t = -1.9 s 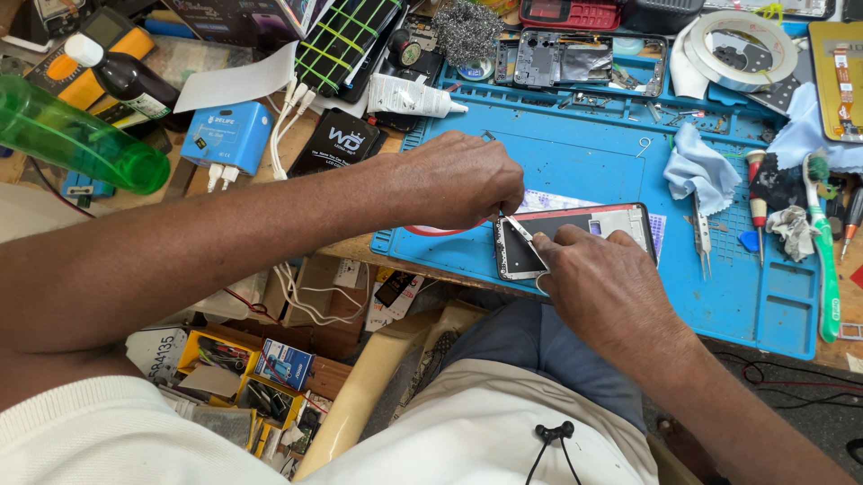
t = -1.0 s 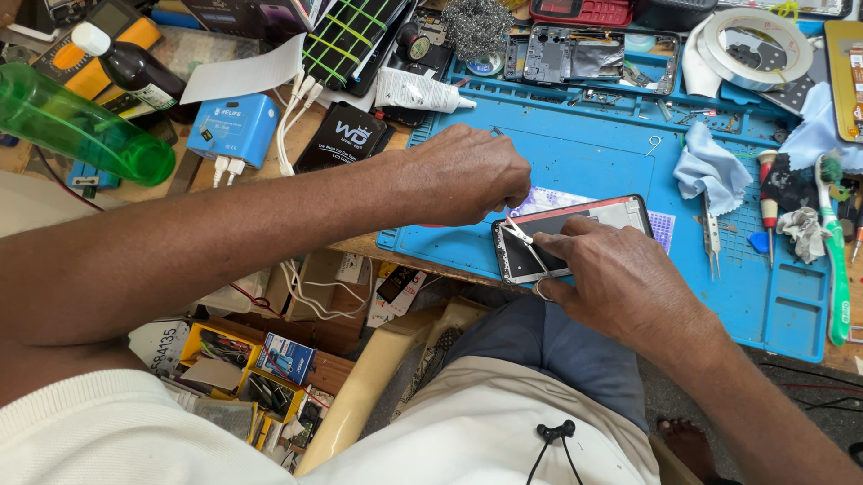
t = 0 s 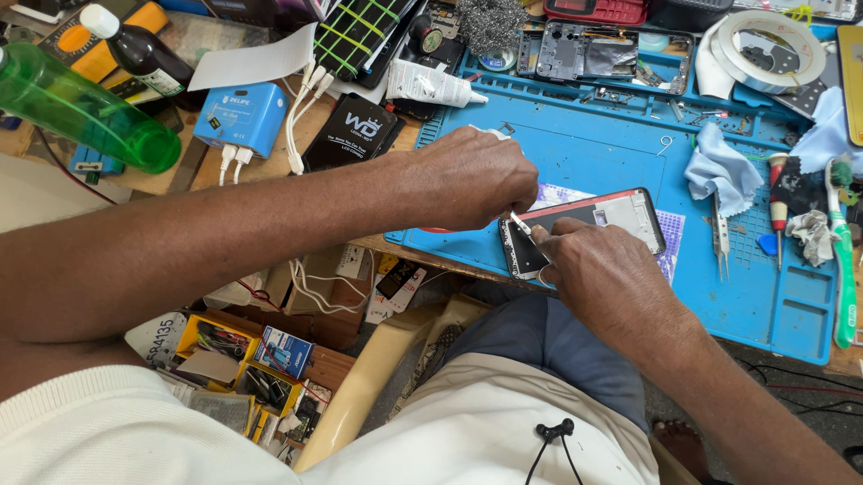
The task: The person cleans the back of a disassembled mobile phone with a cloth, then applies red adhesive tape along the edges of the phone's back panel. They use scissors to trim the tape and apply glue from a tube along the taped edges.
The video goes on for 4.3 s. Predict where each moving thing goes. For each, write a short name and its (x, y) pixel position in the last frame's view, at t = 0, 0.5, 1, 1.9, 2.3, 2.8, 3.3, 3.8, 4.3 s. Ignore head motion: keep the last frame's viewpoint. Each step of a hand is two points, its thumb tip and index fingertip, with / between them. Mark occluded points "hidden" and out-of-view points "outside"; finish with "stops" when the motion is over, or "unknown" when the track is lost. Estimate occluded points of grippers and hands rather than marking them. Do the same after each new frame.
disassembled phone frame: (581, 232) (567, 234) (570, 233) (561, 241) (593, 238) stops
small metal scissors: (534, 240) (544, 229) (513, 233) (611, 221) (729, 220) (725, 228) (721, 236) stops
roll of red adhesive tape: (445, 216) (390, 273) (423, 307) (454, 309) (469, 295) (484, 276) (496, 257) (477, 247) (472, 252)
left hand: (507, 201)/(516, 211) (437, 277)/(476, 229) (468, 303)/(489, 225) (497, 302)/(531, 220) (496, 282)/(529, 189) (499, 262)/(503, 182) (527, 268)/(543, 204) (512, 257)/(526, 219) (489, 259)/(506, 250)
right hand: (545, 278)/(535, 236) (544, 264)/(545, 214) (518, 273)/(514, 216) (625, 260)/(625, 220) (732, 258)/(744, 217) (633, 277)/(643, 204) (578, 254)/(562, 255) (587, 243)/(581, 249) (646, 260)/(648, 272)

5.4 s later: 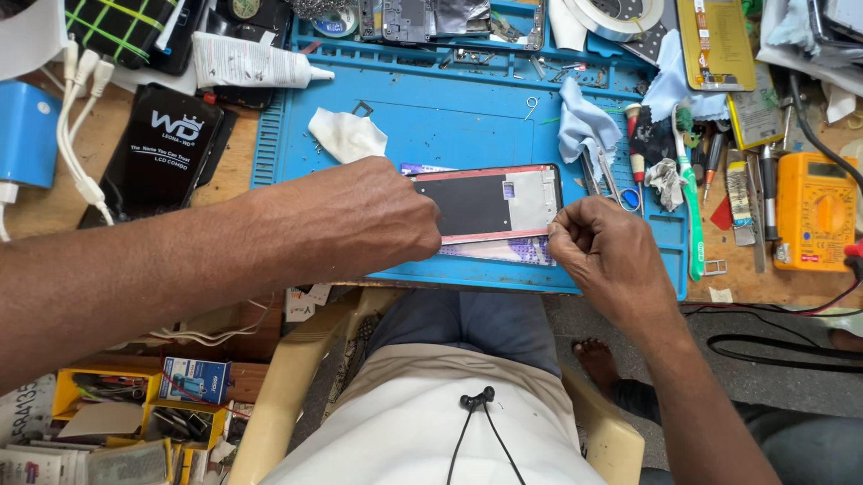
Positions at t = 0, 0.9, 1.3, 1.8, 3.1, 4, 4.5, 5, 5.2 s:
roll of red adhesive tape: (388, 229) (397, 240) stops
left hand: (394, 244)/(392, 239) (404, 240)/(400, 237) (403, 240)/(406, 237) (403, 243)/(407, 236) (377, 265)/(399, 254) (390, 263)/(404, 253) (381, 268)/(401, 252) stops

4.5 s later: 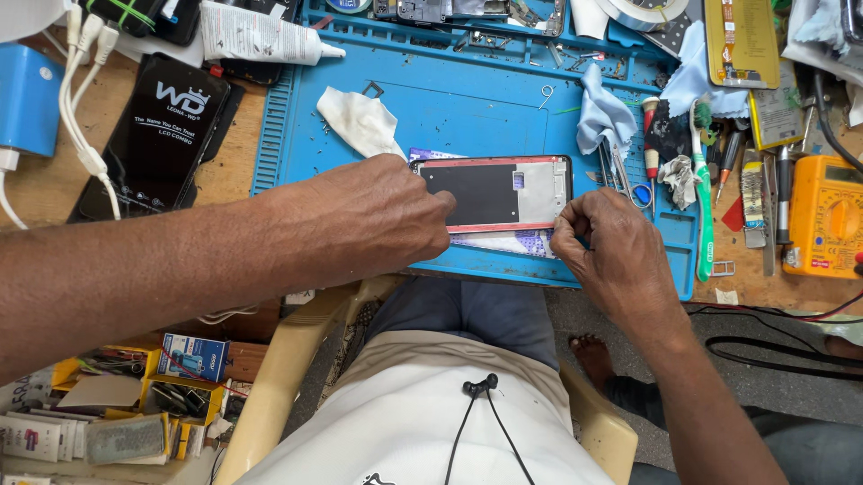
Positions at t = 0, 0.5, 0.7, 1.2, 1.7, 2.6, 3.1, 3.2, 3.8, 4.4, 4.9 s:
green and white toothbrush: (703, 187) (703, 187) (703, 187) (703, 187) (703, 187) (703, 187) (703, 187) (703, 187) (703, 187) (703, 187) (730, 187)
left hand: (383, 252)/(405, 237) (380, 250)/(408, 237) (381, 250)/(407, 238) (413, 239)/(402, 231) (417, 225)/(407, 220) (427, 213)/(419, 209) (416, 219)/(407, 210) (405, 222)/(396, 213) (397, 219)/(386, 216) (398, 221)/(381, 218) (410, 220)/(397, 222)
right hand: (555, 231)/(572, 229) (554, 230)/(571, 233) (560, 229)/(575, 230) (546, 223)/(551, 206) (465, 212)/(470, 202) (476, 219)/(486, 192) (472, 222)/(474, 202) (470, 222)/(467, 203) (457, 227)/(466, 209) (448, 204)/(467, 198) (717, 193)/(722, 171)

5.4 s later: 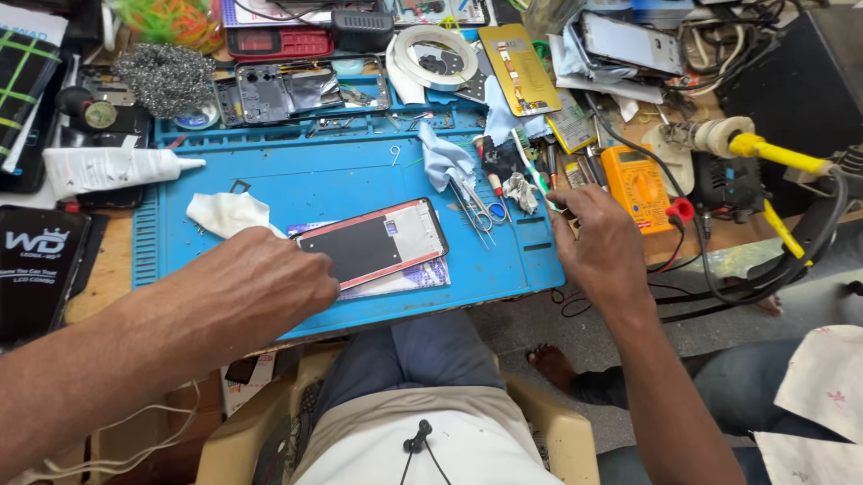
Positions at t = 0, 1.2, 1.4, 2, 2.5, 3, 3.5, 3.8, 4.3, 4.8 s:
disassembled phone frame: (371, 245) (371, 245) (371, 245) (371, 245) (371, 245) (371, 245) (357, 229) (358, 224) (317, 244) (317, 244)
small metal scissors: (473, 206) (473, 206) (483, 206) (478, 188) (529, 214) (426, 284) (386, 299) (377, 305) (357, 301) (349, 301)
green and white toothbrush: (535, 175) (527, 201) stops
left hand: (293, 299)/(295, 297) (289, 289)/(270, 299) (278, 284)/(271, 293) (281, 284)/(276, 287) (290, 277)/(261, 288) (286, 264)/(270, 277) (316, 258)/(305, 262) (335, 258)/(323, 251) (320, 263)/(324, 262) (321, 265)/(327, 256)
right hand: (557, 217)/(555, 196) (488, 213)/(467, 178) (506, 215)/(484, 178) (504, 214)/(479, 167) (507, 240)/(512, 170) (426, 308)/(432, 264) (409, 342)/(400, 287) (405, 344)/(390, 287) (386, 338)/(392, 304) (375, 332)/(391, 308)

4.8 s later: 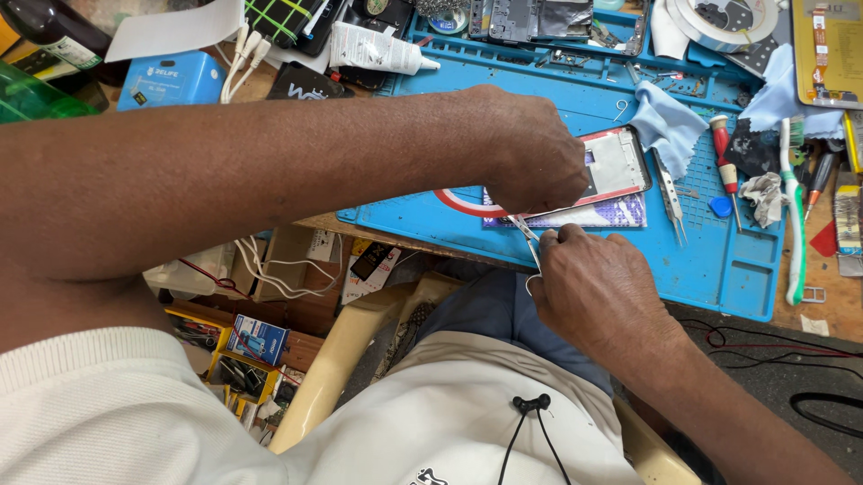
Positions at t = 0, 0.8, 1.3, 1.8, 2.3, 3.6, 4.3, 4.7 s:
small metal scissors: (531, 244) (528, 238) (525, 238) (519, 256) (725, 210) (708, 193) stops
roll of red adhesive tape: (477, 193) (477, 193) (465, 188) (375, 190) (353, 239) (427, 205) (452, 197) (445, 202)
left hand: (523, 200)/(527, 195) (518, 199)/(525, 194) (498, 186)/(494, 185) (413, 175)/(427, 159) (359, 222)/(359, 205) (439, 208)/(442, 197) (467, 169)/(490, 151) (493, 169)/(504, 160)
right hand: (540, 284)/(564, 269) (546, 282)/(561, 272) (546, 291)/(556, 258) (521, 298)/(531, 246) (704, 224)/(744, 160) (510, 203)/(494, 185) (569, 119)/(565, 138) (574, 130)/(584, 131)

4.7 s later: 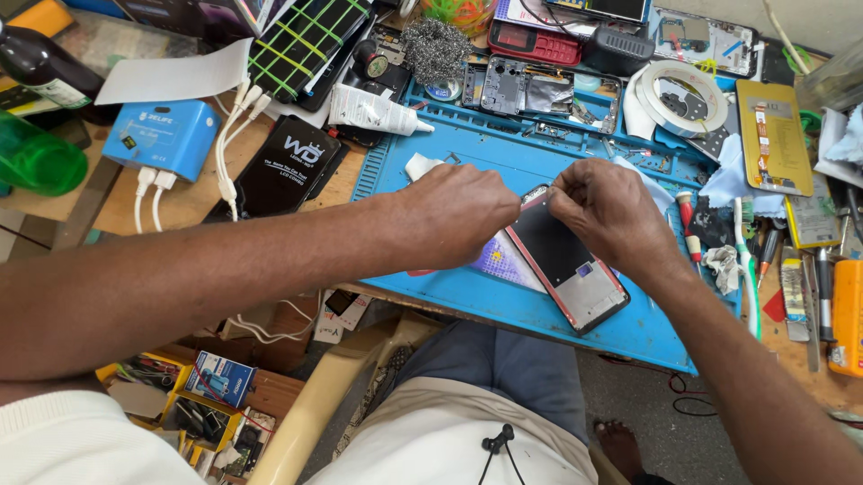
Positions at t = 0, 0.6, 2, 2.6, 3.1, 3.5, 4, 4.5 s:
roll of red adhesive tape: (431, 259) (430, 269) (406, 280) (406, 285) stops
left hand: (478, 230)/(489, 223) (466, 242)/(474, 237) (458, 254)/(457, 250) stops
right hand: (552, 198)/(560, 197) (543, 203)/(555, 204) (524, 209)/(540, 207) (522, 213)/(538, 209) (523, 211)/(539, 209) (522, 213)/(538, 208) (521, 211)/(537, 208) (545, 205)/(542, 192)

